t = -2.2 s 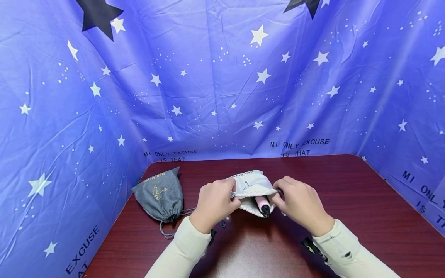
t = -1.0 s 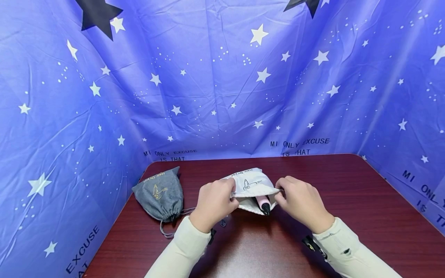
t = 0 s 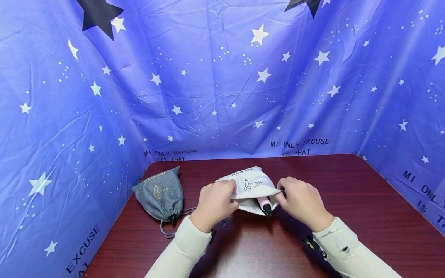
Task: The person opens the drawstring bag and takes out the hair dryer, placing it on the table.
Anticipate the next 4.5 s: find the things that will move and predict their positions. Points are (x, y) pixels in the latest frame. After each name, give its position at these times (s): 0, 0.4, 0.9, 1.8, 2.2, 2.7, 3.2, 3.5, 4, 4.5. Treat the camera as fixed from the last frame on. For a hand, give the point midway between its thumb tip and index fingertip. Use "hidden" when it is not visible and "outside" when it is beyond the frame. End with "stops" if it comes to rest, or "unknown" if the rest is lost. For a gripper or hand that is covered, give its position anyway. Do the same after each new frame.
white drawstring bag: (252, 185) (252, 185) (252, 187) (252, 192) (252, 193) (252, 192) (253, 194) (251, 195) stops
pink hair dryer: (263, 201) (264, 202) (266, 203) (270, 213) (269, 211) (269, 211) hidden hidden hidden hidden
left hand: (237, 200) (237, 200) (239, 204) (243, 221) (249, 228) (250, 221) (237, 182) (231, 178) (225, 183) (224, 184)
right hand: (288, 193) (288, 194) (289, 196) (293, 206) (289, 207) (284, 210) (282, 214) (279, 211) (276, 208) (273, 204)

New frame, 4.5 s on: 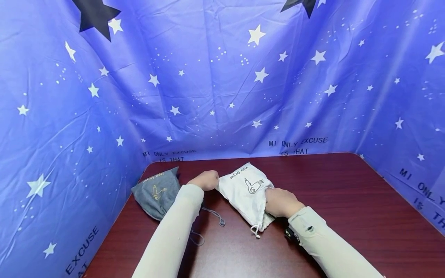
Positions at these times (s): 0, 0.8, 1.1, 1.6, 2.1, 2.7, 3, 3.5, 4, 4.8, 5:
right hand: (272, 203) (275, 204) (276, 202) (279, 201) (282, 204) (285, 205) (285, 207) (285, 207) (286, 207) (282, 203) (282, 205)

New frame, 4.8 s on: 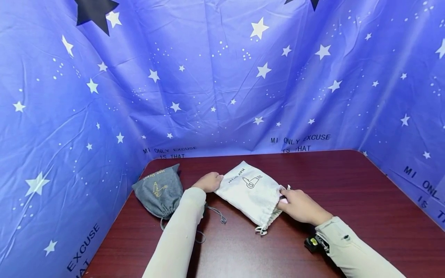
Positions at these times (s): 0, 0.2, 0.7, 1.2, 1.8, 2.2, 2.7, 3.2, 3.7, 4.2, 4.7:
right hand: (284, 201) (283, 202) (283, 204) (283, 205) (286, 207) (290, 209) (292, 210) (295, 212) (298, 213) (300, 213) (304, 213)

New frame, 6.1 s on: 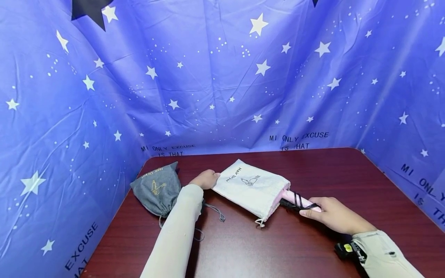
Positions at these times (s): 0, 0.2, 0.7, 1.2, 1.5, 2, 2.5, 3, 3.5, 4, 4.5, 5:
pink hair dryer: (287, 196) (288, 197) (288, 198) (289, 198) (290, 198) (290, 198) (292, 199) (292, 200) (293, 200) (294, 201) stops
right hand: (310, 213) (311, 213) (312, 213) (314, 214) (316, 214) (316, 214) (318, 214) (320, 215) (321, 216) (323, 217) (324, 218) (327, 219)

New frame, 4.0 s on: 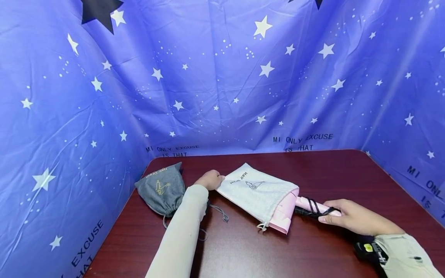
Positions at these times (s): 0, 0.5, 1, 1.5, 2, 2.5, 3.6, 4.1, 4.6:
pink hair dryer: (298, 202) (298, 203) (300, 204) (299, 205) (299, 204) (304, 202) (315, 195) (323, 188) (333, 181)
right hand: (327, 219) (328, 219) (331, 221) (331, 222) (330, 221) (334, 219) (346, 213) (350, 208) (357, 202)

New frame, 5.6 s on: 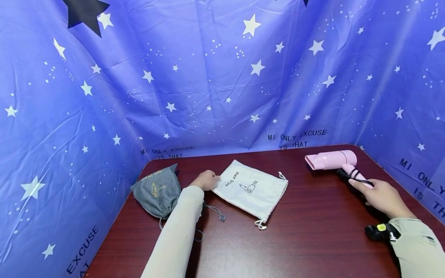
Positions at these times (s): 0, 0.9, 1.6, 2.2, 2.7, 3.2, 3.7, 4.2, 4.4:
pink hair dryer: (346, 166) (348, 160) (348, 159) stops
left hand: (223, 181) (224, 180) (224, 179) (224, 183) (225, 186) (225, 185) (226, 180) (239, 189) (240, 193)
right hand: (364, 189) (364, 177) (365, 180) (368, 177) (367, 177) (357, 166) (305, 171) (267, 189) (260, 196)

